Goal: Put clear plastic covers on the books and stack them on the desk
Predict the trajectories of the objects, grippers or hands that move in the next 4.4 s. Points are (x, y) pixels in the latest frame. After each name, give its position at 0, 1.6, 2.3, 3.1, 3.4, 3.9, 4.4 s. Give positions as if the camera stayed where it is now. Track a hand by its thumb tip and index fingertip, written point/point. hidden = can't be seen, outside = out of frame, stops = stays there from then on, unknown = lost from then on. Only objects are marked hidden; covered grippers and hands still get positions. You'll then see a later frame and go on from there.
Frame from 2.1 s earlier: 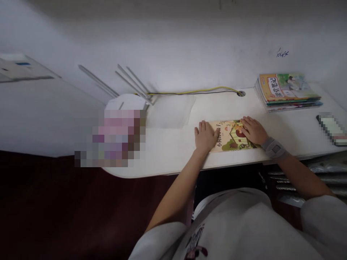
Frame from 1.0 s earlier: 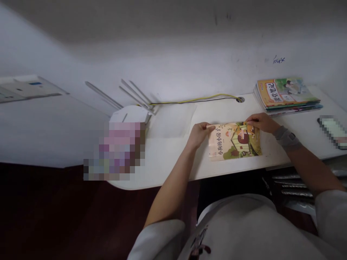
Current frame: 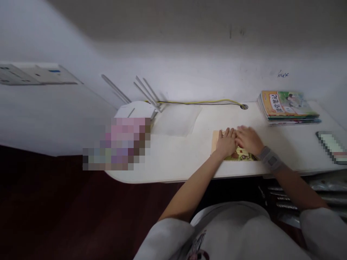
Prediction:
yellow picture book with clear cover: (235, 146) (244, 126) (283, 97) (280, 101) stops
clear plastic book cover: (176, 120) (176, 120) (176, 120) (176, 120) (176, 125) (183, 129) (176, 125)
left hand: (238, 140)/(237, 131) (218, 127)/(212, 124) (260, 101)/(259, 98) (210, 119)/(208, 112) (191, 127)/(187, 127) (195, 129)/(198, 130) (187, 115)/(191, 116)
right hand: (242, 135)/(240, 132) (260, 140)/(257, 134) (258, 140)/(256, 134) (260, 141)/(258, 135) (261, 142)/(259, 136) stops

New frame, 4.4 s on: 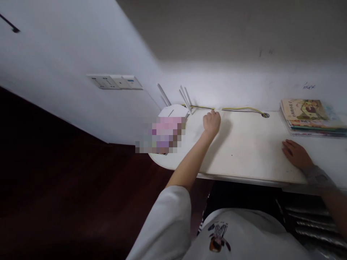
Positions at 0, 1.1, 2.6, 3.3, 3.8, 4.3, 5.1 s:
pink picture book: (163, 134) (163, 134) (159, 133) (234, 143) (236, 145) (237, 143) (247, 143)
clear plastic book cover: (206, 124) (241, 146) (235, 143) stops
left hand: (215, 116)/(218, 118) (220, 158)/(218, 149) (173, 132)/(171, 130) (224, 137)/(222, 130) (226, 142)/(225, 142) (224, 137)/(225, 133) (262, 160)/(269, 153)
right hand: (284, 149)/(281, 143) (239, 162)/(236, 161) (242, 176)/(244, 161) (252, 168)/(253, 158) (253, 168)/(253, 158) (254, 167)/(253, 158) (277, 157)/(275, 149)

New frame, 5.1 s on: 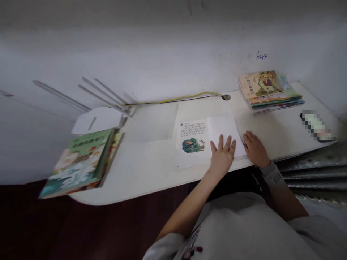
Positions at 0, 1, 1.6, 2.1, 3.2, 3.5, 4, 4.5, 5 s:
pink picture book: (209, 139) (210, 144) (211, 144) (211, 144) (211, 144) (212, 145) (212, 147) (212, 145) (216, 144)
clear plastic book cover: (209, 140) (210, 145) (211, 146) (210, 144) (211, 144) (211, 145) (211, 147) (212, 145) (215, 144)
left hand: (229, 153)/(236, 142) (237, 156)/(240, 145) (238, 155)/(240, 146) (237, 156)/(241, 147) (239, 154)/(239, 142) (199, 144)/(191, 135) (187, 134)/(187, 126) (190, 123)/(190, 120) (196, 134)/(190, 123)
right hand: (244, 144)/(241, 135) (244, 142)/(242, 134) (241, 143)/(241, 134) (237, 133)/(236, 124) (236, 134)/(238, 122) (236, 135)/(236, 125) (231, 139)/(227, 132) (214, 161)/(211, 140) (217, 158)/(214, 138)

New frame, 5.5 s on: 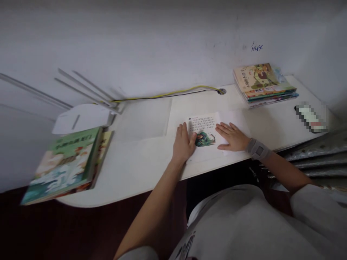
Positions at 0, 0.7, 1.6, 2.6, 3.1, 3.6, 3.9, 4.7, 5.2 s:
pink picture book: (218, 133) (221, 135) (222, 136) (223, 137) (227, 135) (231, 134) stops
clear plastic book cover: (216, 134) (216, 136) (217, 140) (216, 153) (216, 153) (216, 153) (216, 153) (186, 157) (181, 158)
left hand: (195, 134)/(186, 123) (197, 134)/(188, 125) (188, 134)/(189, 131) (219, 108)/(226, 117) (198, 117)/(194, 109) (195, 121)/(195, 111) (216, 138)/(217, 129) (207, 147)/(200, 134) (211, 149)/(202, 135)
right hand: (218, 148)/(215, 129) (223, 147)/(220, 129) (224, 148)/(221, 132) (237, 125)/(226, 119) (248, 127)/(248, 114) (218, 157)/(219, 143) (247, 133)/(247, 122) (207, 159)/(202, 139) (214, 159)/(208, 141)

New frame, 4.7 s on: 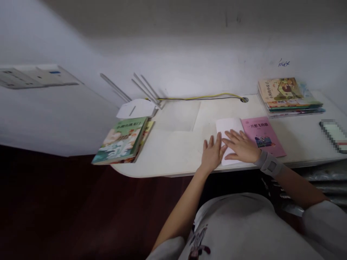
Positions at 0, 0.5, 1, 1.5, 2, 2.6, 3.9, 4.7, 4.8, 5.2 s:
left hand: (226, 146)/(221, 134) (229, 149)/(223, 134) (230, 150)/(225, 135) (229, 150)/(224, 136) (233, 155)/(229, 139) (234, 154)/(227, 138) (241, 160)/(236, 140) (245, 158)/(250, 148) stops
right hand: (225, 157)/(223, 138) (231, 158)/(228, 141) (234, 152)/(230, 139) (233, 146)/(231, 134) (231, 132)/(229, 118) (230, 130)/(232, 123) (238, 138)/(237, 125) (240, 133)/(238, 121) (239, 135)/(238, 121) (239, 137)/(237, 121)

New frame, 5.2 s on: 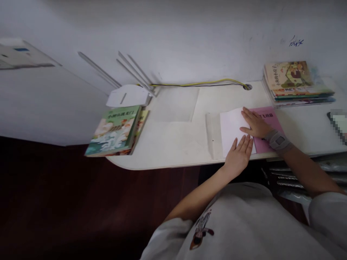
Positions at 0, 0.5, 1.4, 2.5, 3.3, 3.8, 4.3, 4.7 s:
pink picture book: (250, 131) (248, 133) (243, 135) (245, 129) (245, 128) stops
clear plastic book cover: (224, 134) (224, 135) (219, 144) (244, 134) (244, 122) (243, 123) stops
left hand: (247, 152)/(252, 140) (246, 153)/(249, 142) (206, 164)/(214, 157) (228, 136)/(227, 130) (226, 126)/(228, 128) (239, 130)/(233, 115) (220, 122)/(214, 118) (217, 112)/(213, 114)
right hand: (241, 128)/(240, 112) (238, 131)/(238, 115) (239, 151)/(243, 135) (267, 132)/(263, 134) (266, 121)/(269, 131) (252, 123)/(255, 109) (260, 118)/(262, 117) (256, 107)/(256, 108)

